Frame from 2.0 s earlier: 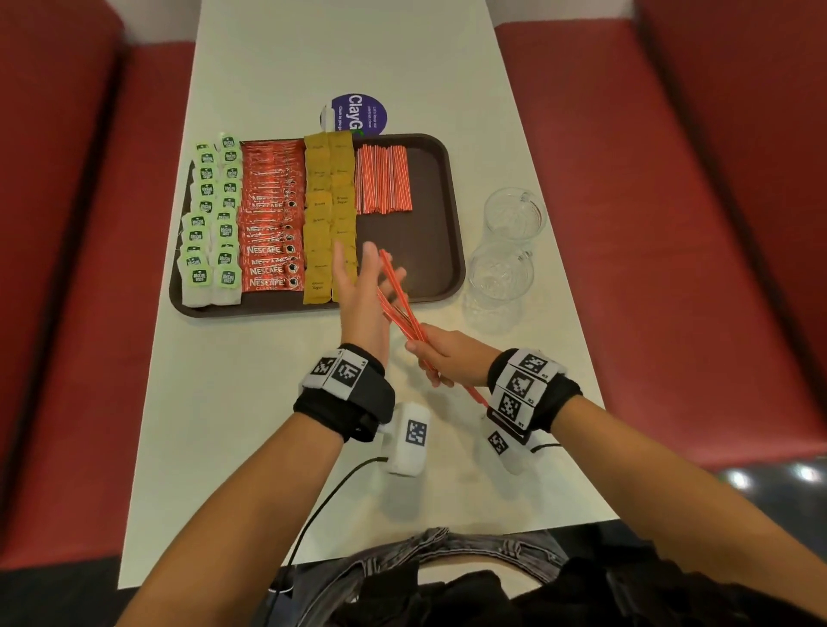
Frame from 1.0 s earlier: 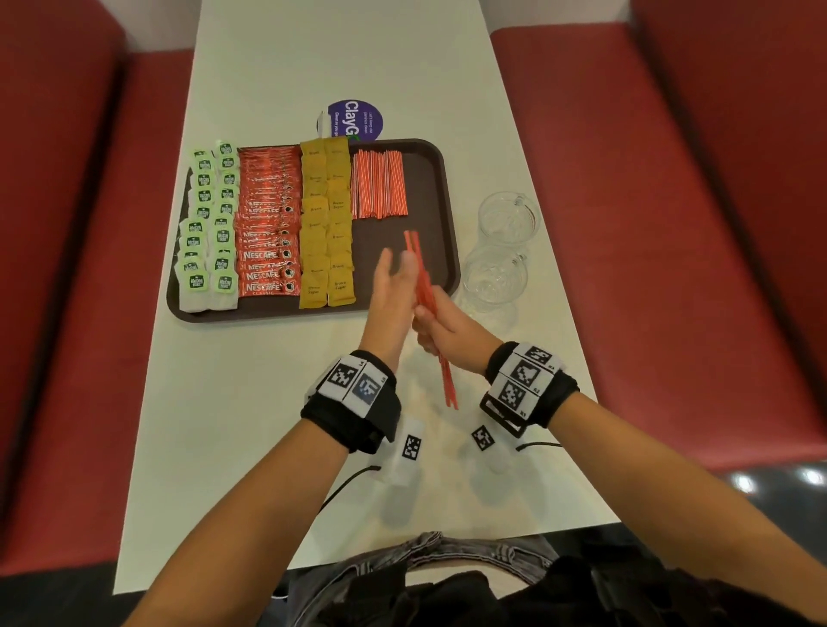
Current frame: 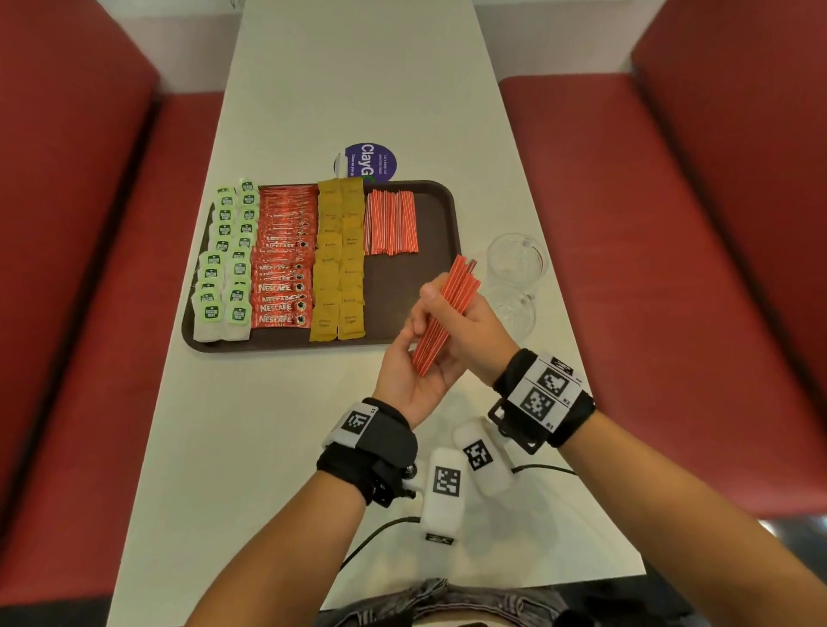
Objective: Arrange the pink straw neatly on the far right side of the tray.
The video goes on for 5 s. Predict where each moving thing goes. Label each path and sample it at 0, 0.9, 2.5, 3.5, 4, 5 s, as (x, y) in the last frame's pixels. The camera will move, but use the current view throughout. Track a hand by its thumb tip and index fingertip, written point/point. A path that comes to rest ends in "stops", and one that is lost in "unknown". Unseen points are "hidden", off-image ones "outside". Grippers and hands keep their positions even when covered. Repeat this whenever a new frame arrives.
bunch of pink straws: (445, 314) (523, 429) (332, 327) (422, 257) (423, 235) (427, 228)
left hand: (418, 319)/(452, 310) (406, 386)/(410, 393) (312, 326)/(348, 340) (287, 424)/(298, 407) (400, 273)/(396, 266) (399, 295)/(402, 276)
right hand: (418, 289)/(423, 311) (503, 433)/(500, 428) (299, 311)/(313, 332) (413, 218)/(408, 222) (417, 214)/(410, 219) (427, 202)/(419, 203)

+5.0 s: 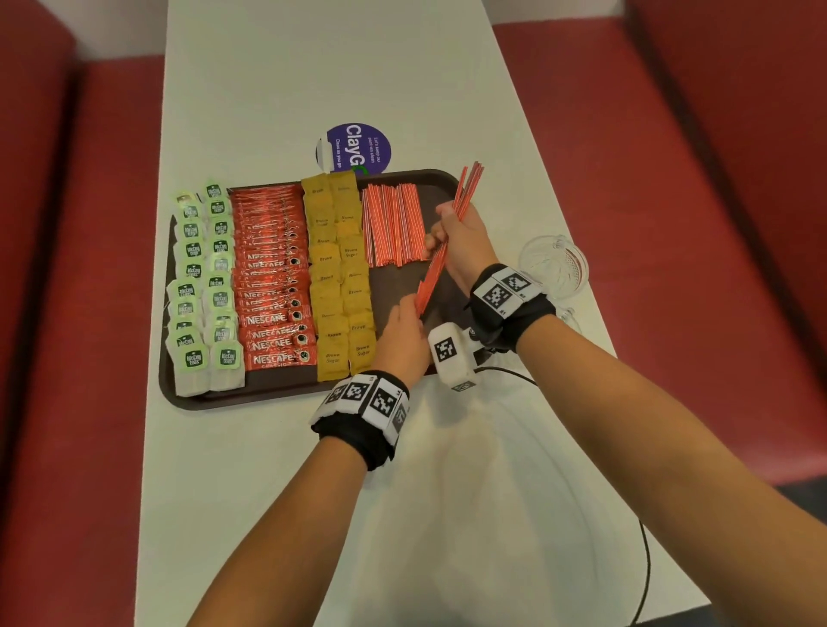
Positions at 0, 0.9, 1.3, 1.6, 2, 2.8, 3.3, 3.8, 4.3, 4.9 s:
bunch of pink straws: (447, 239) (412, 247) (425, 201) (426, 179) (396, 233) (433, 216) (418, 213) (423, 221) stops
left hand: (418, 319)/(418, 293) (408, 258)/(417, 270) (357, 255)/(408, 274) (362, 259)/(422, 276) (368, 245)/(407, 249) (350, 325)/(373, 335) (323, 493)/(335, 490) (305, 469)/(321, 463) (312, 479)/(326, 469) (342, 438)/(351, 429)
right hand: (445, 207)/(436, 210) (384, 211)/(385, 251) (413, 148)/(409, 174) (403, 141)/(400, 151) (360, 214)/(361, 216) (417, 217)/(420, 223) (413, 223)/(426, 223) (411, 224)/(440, 207) (426, 253)/(444, 231) (423, 250)/(435, 222)

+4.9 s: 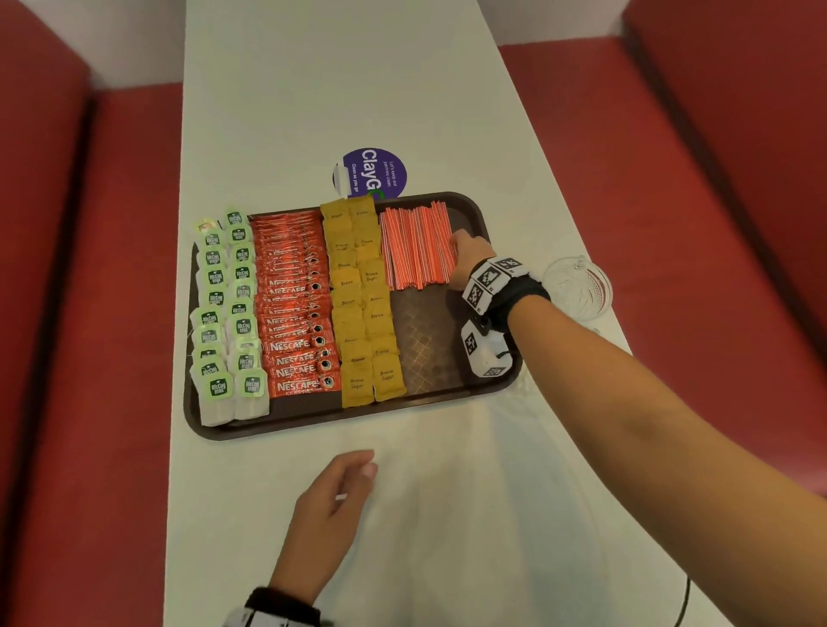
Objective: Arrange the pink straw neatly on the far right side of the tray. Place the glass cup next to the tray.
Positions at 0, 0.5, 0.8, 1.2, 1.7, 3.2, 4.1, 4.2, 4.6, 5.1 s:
clear glass cup: (575, 290) (575, 290) (575, 290) (575, 290) (575, 290) (575, 290) (545, 230) stops
left hand: (374, 468)/(382, 459) (417, 287)/(421, 268) (415, 278)/(417, 262) (418, 286)/(414, 258) (445, 284)/(439, 249) (575, 425)/(509, 343) (559, 410)/(516, 354) (561, 408)/(522, 352) (576, 409)/(531, 347) (585, 385)/(547, 330)
right hand: (444, 272)/(454, 244) (453, 273)/(463, 252) (452, 264)/(456, 241) (447, 277)/(455, 240) (448, 275)/(453, 243) (595, 287)/(571, 250) (575, 229)/(572, 224) (577, 230)/(574, 226) (605, 272)/(594, 232) (607, 345)/(600, 333)

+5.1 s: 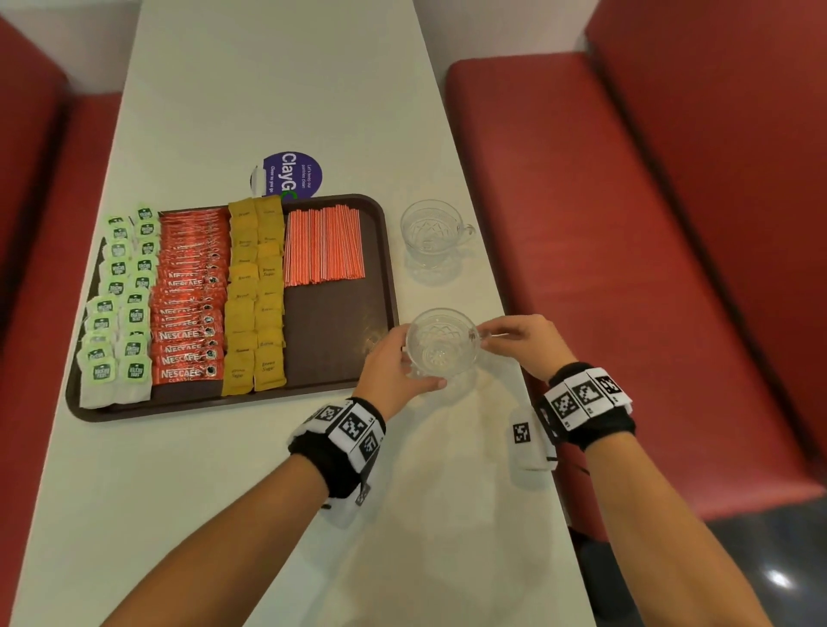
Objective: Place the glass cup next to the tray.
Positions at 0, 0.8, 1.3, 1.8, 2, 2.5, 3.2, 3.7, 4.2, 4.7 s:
clear glass cup: (442, 344) (442, 303) stops
left hand: (447, 380)/(422, 327) (439, 336)/(420, 290) (437, 338)/(420, 296) (438, 337)/(422, 300) (438, 336)/(422, 300) (308, 363)/(299, 333) (70, 401)/(72, 403) (97, 402)/(90, 402) stops
right hand: (480, 343)/(474, 331) (478, 310)/(473, 295) (480, 314)/(475, 291) (477, 315)/(471, 301) (477, 315)/(471, 300) (476, 369)/(479, 354) (379, 362)/(404, 354) (387, 366)/(405, 357) stops

